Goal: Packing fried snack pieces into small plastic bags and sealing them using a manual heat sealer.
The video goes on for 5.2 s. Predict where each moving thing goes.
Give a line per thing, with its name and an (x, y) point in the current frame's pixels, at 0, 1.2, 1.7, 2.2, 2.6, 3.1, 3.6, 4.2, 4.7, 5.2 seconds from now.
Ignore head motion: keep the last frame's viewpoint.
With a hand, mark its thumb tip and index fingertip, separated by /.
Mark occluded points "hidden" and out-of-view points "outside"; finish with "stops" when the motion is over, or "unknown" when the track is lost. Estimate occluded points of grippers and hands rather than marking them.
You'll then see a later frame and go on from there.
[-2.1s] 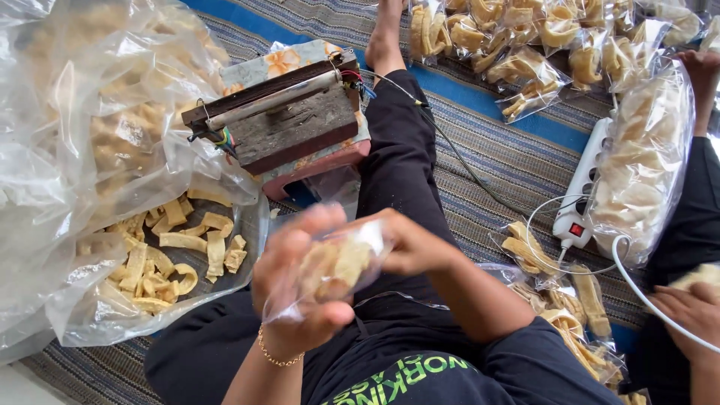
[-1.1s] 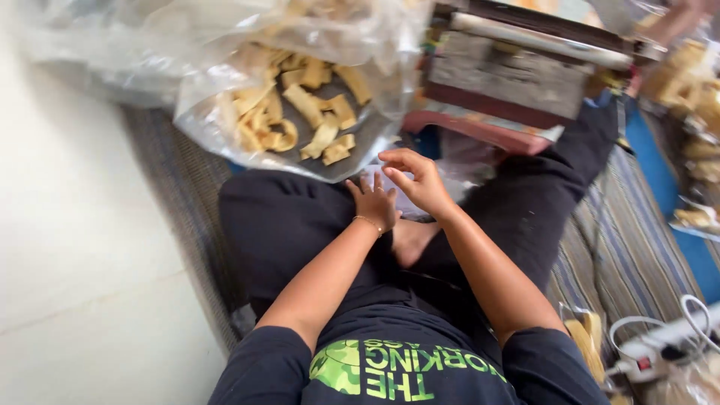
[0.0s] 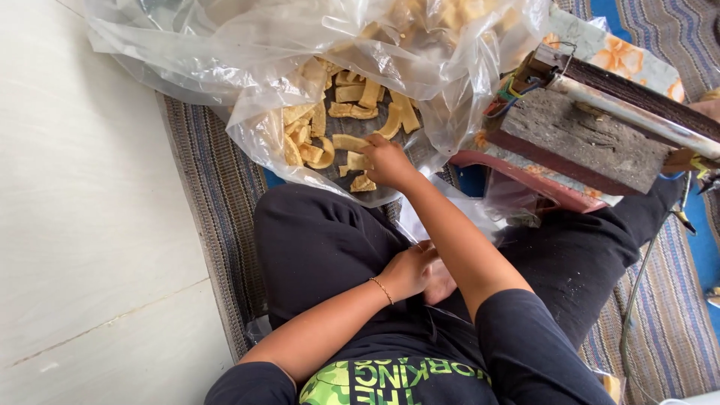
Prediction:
small clear plastic bag: hidden (432, 254) (489, 268) (493, 269) (465, 248) (465, 244) (489, 245) (540, 269) (522, 256) (510, 247)
bunch of curved fried snack strips: (356, 149) (506, 203) (524, 279) (553, 306) (522, 283) (529, 269) (564, 274) (564, 293) (564, 292) (600, 291)
left hand: (428, 266)/(446, 257) (428, 237)/(448, 224) (480, 243)/(499, 235) (477, 256)/(500, 248) (471, 250)/(479, 259) (480, 260)/(505, 251) (490, 268)/(511, 241) (526, 288)/(563, 266) (531, 283)/(577, 268) (541, 283)/(595, 267)
right hand: (369, 172)/(362, 152) (510, 215)/(510, 207) (543, 305)/(530, 285) (572, 333)/(558, 310) (543, 310)/(527, 299) (529, 287)/(525, 280) (555, 306)/(564, 296) (567, 330)/(583, 333) (558, 326)/(582, 317) (581, 296)/(603, 285)

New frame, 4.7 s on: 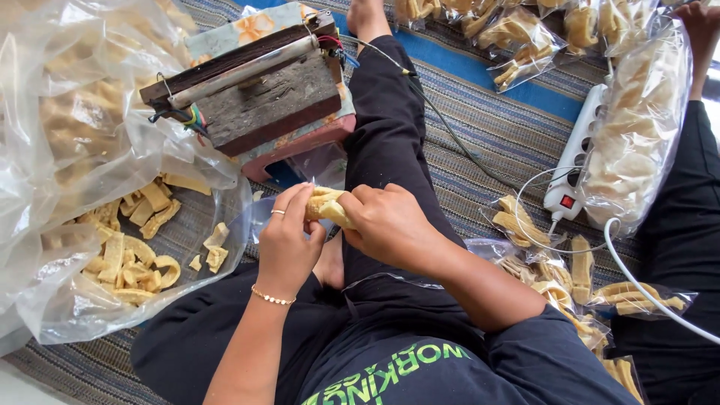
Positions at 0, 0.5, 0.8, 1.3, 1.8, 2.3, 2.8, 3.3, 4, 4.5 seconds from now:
small clear plastic bag: (276, 214) (263, 216) (301, 201) (303, 210) (306, 221) (300, 270) (328, 312) (310, 263) stops
bunch of curved fried snack strips: (326, 206) (341, 183) (329, 187) (323, 203) (339, 201) (311, 230) (327, 282) (304, 245) (296, 263) (301, 268)
left hand: (310, 220)/(312, 186) (315, 214)/(314, 176) (321, 215)/(322, 180) (309, 220)/(313, 186) (304, 233)/(309, 192) (296, 234)/(280, 190) (321, 324)/(323, 277) (321, 293)/(291, 248) (308, 274)/(279, 242) (303, 269)/(283, 241)
right hand: (349, 228)/(348, 210) (337, 197)/(339, 178) (325, 204)/(330, 182) (312, 226)/(301, 191) (336, 201)/(296, 195) (311, 205)/(319, 160) (310, 242)/(301, 217) (317, 178)/(331, 153) (333, 151)/(357, 130) (334, 155)/(350, 133)

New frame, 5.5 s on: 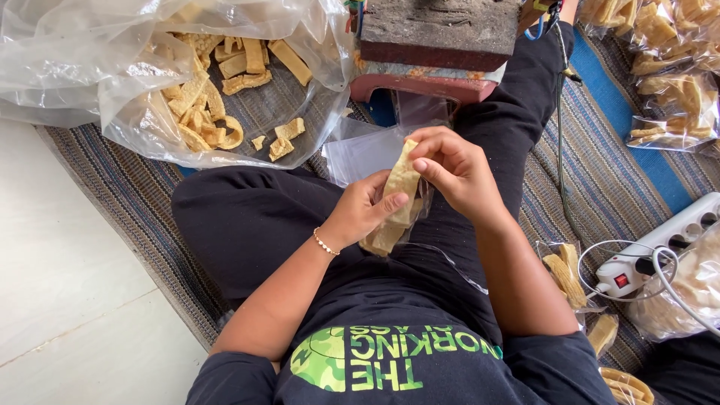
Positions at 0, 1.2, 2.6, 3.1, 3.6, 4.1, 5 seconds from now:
small clear plastic bag: (396, 214) (397, 214) (392, 165) (398, 170) (414, 137) (446, 54) (439, 89)
bunch of curved fried snack strips: (394, 208) (394, 222) (391, 173) (398, 181) (417, 139) (443, 67) (439, 91)
left hand: (401, 189)/(407, 175) (403, 226)/(397, 184) (366, 163)/(373, 148) (357, 152)/(352, 142) (382, 124)/(387, 126) outside (432, 52)/(434, 47)
right hand: (413, 163)/(412, 156) (400, 178)/(400, 139) (436, 153)/(427, 151) (435, 154)/(438, 154) (446, 127)/(445, 129) outside/(487, 5) (469, 50)/(480, 31)

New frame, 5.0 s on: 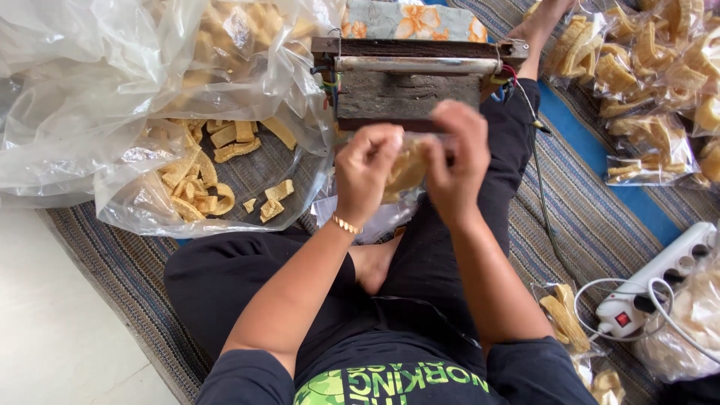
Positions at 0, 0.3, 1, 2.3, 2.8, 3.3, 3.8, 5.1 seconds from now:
small clear plastic bag: (406, 166) (402, 229) (554, 193) hidden hidden hidden hidden hidden
bunch of curved fried snack strips: (406, 169) (401, 233) (532, 203) hidden hidden hidden hidden hidden
small fried snack piece: (279, 190) (279, 190) (279, 190) (383, 141) hidden hidden hidden hidden
left hand: (395, 136)/(397, 131) (374, 203)/(378, 198) (401, 326)/(370, 214) (196, 238)/(188, 228) (206, 238)/(200, 230) (206, 239)/(201, 231) (306, 233)/(303, 217) (342, 232)/(330, 207)
right hand: (429, 132)/(437, 115) (444, 199)/(430, 195) (531, 224)/(539, 191) (392, 170)/(397, 151) outside outside (678, 243)/(674, 232) (246, 135)/(248, 117)

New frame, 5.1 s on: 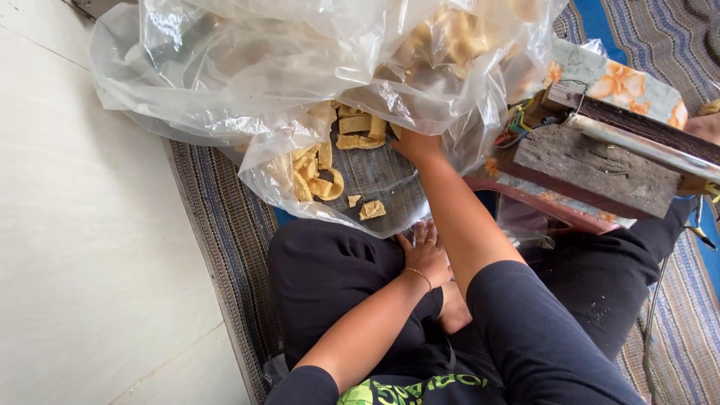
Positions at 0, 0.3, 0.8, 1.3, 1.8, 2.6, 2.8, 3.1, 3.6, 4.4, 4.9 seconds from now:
small clear plastic bag: hidden hidden hidden (350, 235) (348, 239) (465, 273) (476, 286) (506, 320) (533, 315) (541, 331) (526, 374)
bunch of curled fried snack strips: hidden hidden hidden hidden (369, 167) (549, 371) (557, 383) (525, 355) (601, 353) (556, 334) (539, 372)
left hand: (451, 267)/(440, 235) (460, 261)/(456, 236) (441, 258)/(437, 229) (329, 228)/(328, 215) (322, 223)/(330, 215) (471, 267)/(474, 262) (478, 277)/(484, 293) (499, 326)/(534, 324) (553, 339)/(581, 315) (532, 336)/(563, 300) (545, 344)/(540, 279)
right hand: (389, 136)/(396, 119) (405, 143)/(406, 126) (382, 177)/(377, 172) (359, 179)/(358, 153) (371, 191)/(373, 173) outside/(551, 399) outside/(552, 403) (533, 388)/(537, 367) (620, 382)/(634, 335) (562, 373)/(580, 338) (565, 357)/(583, 324)

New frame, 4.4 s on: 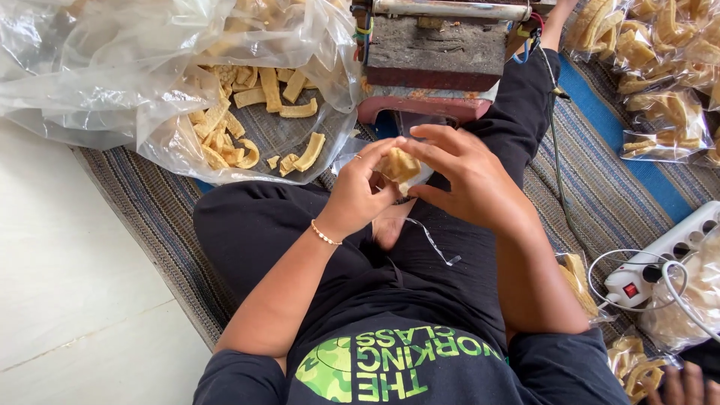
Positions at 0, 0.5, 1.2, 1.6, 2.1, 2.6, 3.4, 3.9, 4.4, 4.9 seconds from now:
small clear plastic bag: (388, 169) (393, 211) (403, 242) (390, 252) (379, 217) (382, 209) (296, 214) (226, 189) (261, 175) (302, 181)
bunch of curled fried snack strips: (399, 166) (402, 206) (404, 245) (395, 252) (380, 223) (385, 209) (301, 219) (232, 200) (259, 184) (298, 193)
short fried snack chunk: (288, 164) (288, 164) (288, 164) (288, 164) (288, 164) (288, 164) (288, 164) (271, 159) (237, 149) (299, 172)
left hand: (395, 184)/(402, 141) (388, 174)/(381, 131) (413, 227)/(410, 223) (397, 195)/(406, 195) (390, 178)/(388, 152) (376, 157)/(389, 152) (307, 238)/(303, 199) (243, 210)/(216, 175) (279, 192)/(241, 164) (319, 181)/(306, 153)
right hand: (409, 192)/(402, 152) (421, 188)/(422, 154) (408, 214)/(409, 207) (403, 197)/(406, 197) (413, 173)/(411, 165) (419, 155)/(400, 157) (306, 146)/(296, 140) (267, 155)/(267, 153) (250, 137)/(252, 130) (316, 173)/(323, 173)

